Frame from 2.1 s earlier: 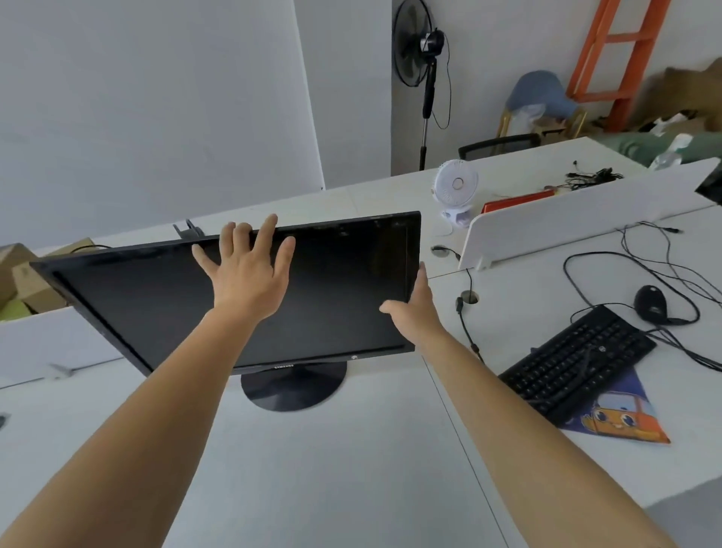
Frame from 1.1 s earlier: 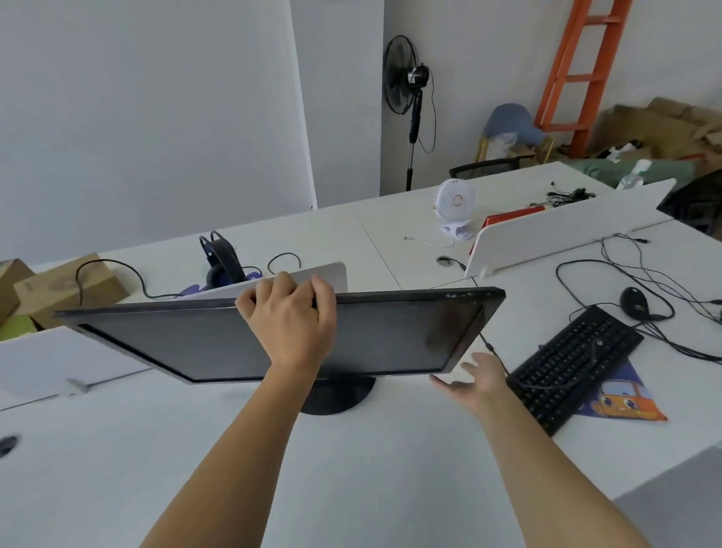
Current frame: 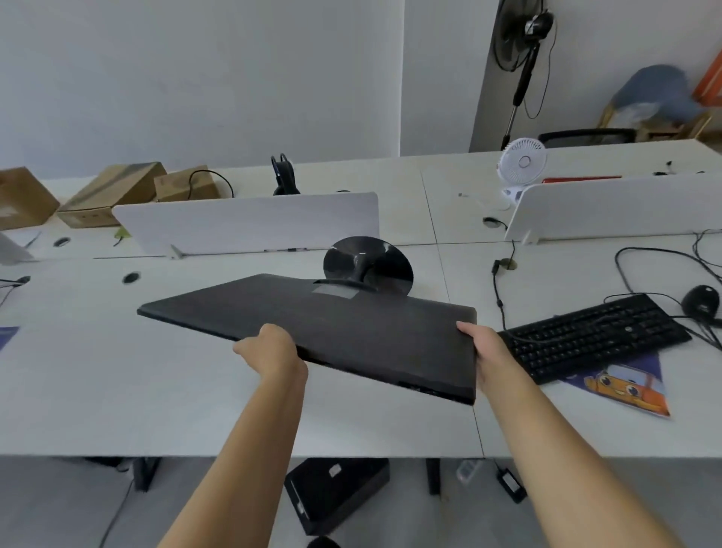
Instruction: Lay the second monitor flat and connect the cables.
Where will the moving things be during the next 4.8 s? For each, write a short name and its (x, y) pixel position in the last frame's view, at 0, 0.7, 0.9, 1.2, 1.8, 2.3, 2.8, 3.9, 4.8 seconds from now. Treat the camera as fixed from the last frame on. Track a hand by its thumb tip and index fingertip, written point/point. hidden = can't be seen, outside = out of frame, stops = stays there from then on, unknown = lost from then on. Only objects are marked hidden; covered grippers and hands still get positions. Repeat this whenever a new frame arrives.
black monitor with round stand: (333, 328) (364, 339) (364, 330) stops
thick black VGA cable: (513, 337) (513, 337) (513, 337) (513, 337) (513, 337) (513, 337) (558, 298) (541, 284) (502, 271)
left hand: (273, 338)/(257, 332) (313, 344)/(312, 358) (315, 338)/(315, 348) (311, 333)/(309, 346) (340, 330)/(315, 351) (440, 291)/(425, 290) (482, 298)/(484, 318) (528, 188)/(528, 193) (462, 215)/(458, 186)
right hand: (455, 326)/(445, 332) (460, 352)/(461, 362) (458, 353)/(463, 364) (449, 364)/(452, 377) (447, 364)/(454, 380) (511, 322)/(519, 311) (581, 293)/(564, 292) (566, 311)/(546, 298) (521, 292)/(514, 288)

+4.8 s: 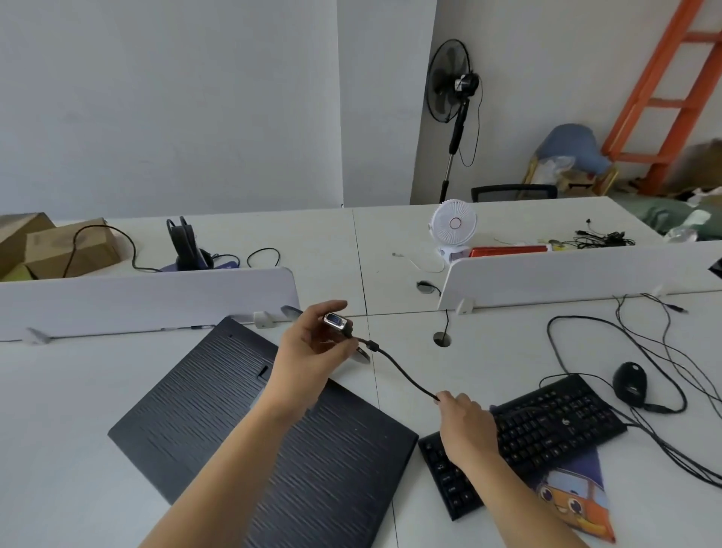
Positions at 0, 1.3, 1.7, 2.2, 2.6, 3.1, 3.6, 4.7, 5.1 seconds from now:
thick black VGA cable: (420, 386) (509, 338) (506, 336) (492, 333) (464, 336) (428, 335) (392, 332) (355, 306) (353, 306)
left hand: (356, 344)/(349, 307) (350, 353)/(360, 360) (351, 351)/(358, 358) (342, 355)/(346, 357) (321, 368)/(327, 370) (280, 411)/(262, 389) (283, 420)/(252, 376) (278, 420)/(246, 378) (277, 421)/(244, 379)
right hand: (446, 402)/(439, 393) (368, 350)/(366, 370) (379, 349)/(379, 352) (360, 367)/(355, 369) (332, 370)/(327, 378) (322, 383)/(319, 390) (291, 367)/(291, 368) (269, 374)/(276, 373) (269, 372)/(276, 370)

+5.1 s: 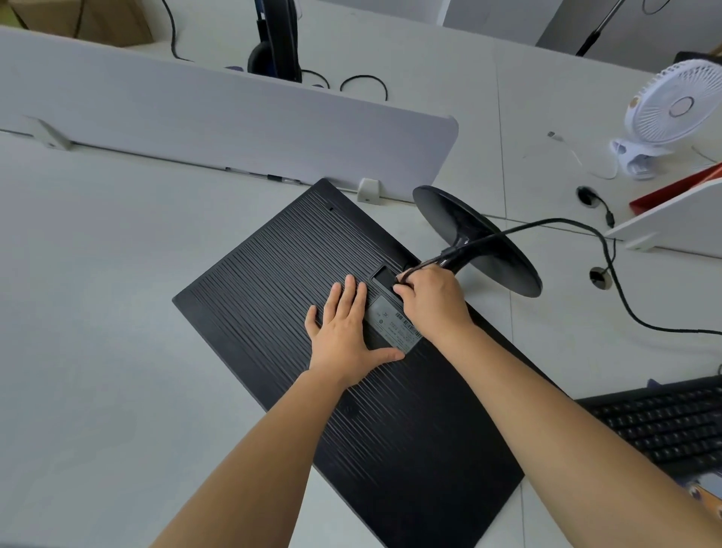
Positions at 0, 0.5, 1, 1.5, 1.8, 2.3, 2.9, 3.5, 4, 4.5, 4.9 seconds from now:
thick black VGA cable: (587, 226) (580, 225) (575, 229) (587, 234) (591, 233) (596, 235) stops
left hand: (405, 348)/(358, 278) (405, 350)/(359, 280) (406, 351)/(361, 284) (412, 367)/(368, 302) (415, 366)/(370, 301) (416, 367)/(372, 300) (385, 341)/(371, 306) stops
right hand: (398, 280)/(401, 276) (400, 284)/(402, 279) (406, 293)/(409, 290) (413, 311)/(416, 306) (416, 309)/(419, 303) (424, 310)/(423, 299) (421, 305)/(422, 304) (424, 312)/(426, 298) (423, 308)/(425, 306) (418, 313)/(429, 305) (420, 313)/(427, 301)

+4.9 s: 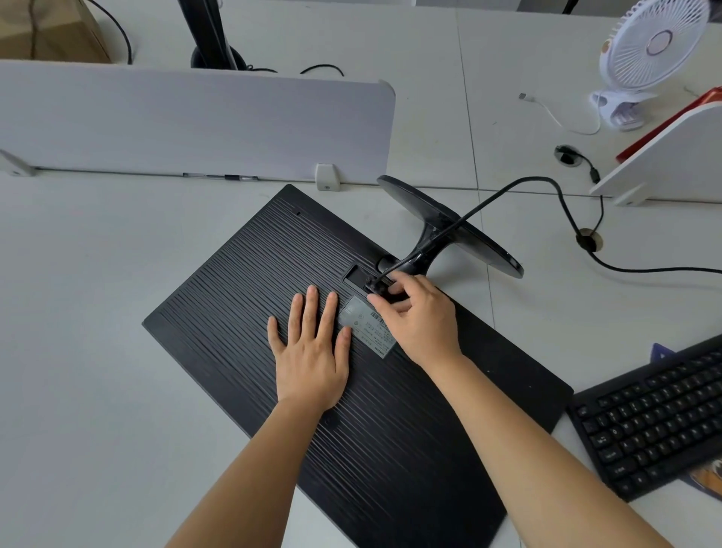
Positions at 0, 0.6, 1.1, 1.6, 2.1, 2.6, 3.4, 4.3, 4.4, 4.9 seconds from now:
left hand: (344, 326)/(329, 292) (345, 325)/(330, 291) (345, 326)/(329, 291) (344, 326)/(328, 291) (347, 327)/(332, 292) (374, 264)/(370, 275) (374, 268)/(370, 279) (370, 269)/(373, 274) (374, 264)/(370, 285) (369, 268)/(366, 282)
right hand: (378, 293)/(388, 280) (383, 288)/(384, 284) (383, 288)/(384, 285) (387, 288)/(386, 282) (404, 287)/(414, 281) (429, 293)/(437, 283) stops

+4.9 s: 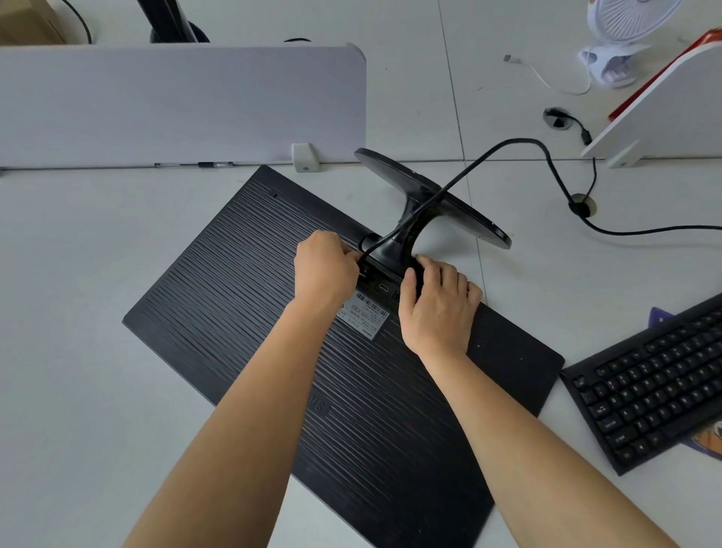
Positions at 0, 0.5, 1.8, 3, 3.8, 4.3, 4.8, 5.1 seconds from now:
left hand: (351, 249)/(349, 264) (343, 253)/(353, 251) (343, 256)/(339, 273) (352, 254)/(346, 269) (338, 263)/(351, 255) (354, 255)/(354, 251) stops
right hand: (416, 272)/(424, 260) (416, 271)/(425, 261) (416, 272)/(425, 261) (416, 272)/(425, 260) (369, 269)/(369, 260) (391, 283)/(413, 255) (392, 280)/(413, 256) (390, 279)/(401, 259)

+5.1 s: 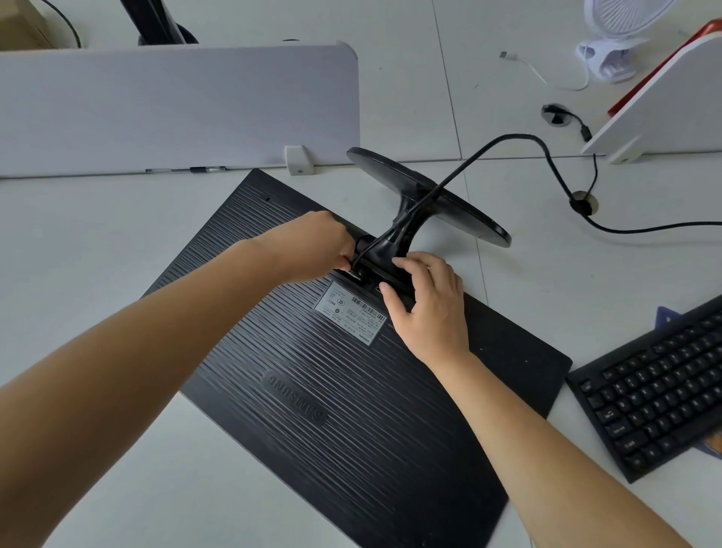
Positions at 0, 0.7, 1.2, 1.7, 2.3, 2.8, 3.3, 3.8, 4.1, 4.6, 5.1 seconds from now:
thick black VGA cable: (539, 140) (540, 139) (556, 180) stops
thin black power cable: (587, 136) (587, 136) (587, 136) (587, 136) (587, 136) (577, 143) (625, 230) (665, 288) (664, 238) (613, 251) (556, 246)
left hand: (354, 263)/(346, 259) (348, 261)/(349, 260) (367, 260)/(370, 255) (588, 288)/(559, 275) (510, 282)/(504, 251) (506, 277)/(509, 249) (532, 272)/(501, 236) (578, 236)/(570, 247) (559, 236)/(532, 236) (409, 288)/(410, 305) (396, 353)/(339, 294)
right hand: (388, 284)/(399, 263) (364, 271)/(365, 267) (442, 285)/(441, 269) (597, 323)/(585, 311) (580, 218)/(608, 200) (582, 180)/(578, 173) (651, 205)/(634, 241) (664, 244)/(710, 287) (659, 270)/(587, 281) (523, 293)/(515, 288) (463, 285)/(447, 284)

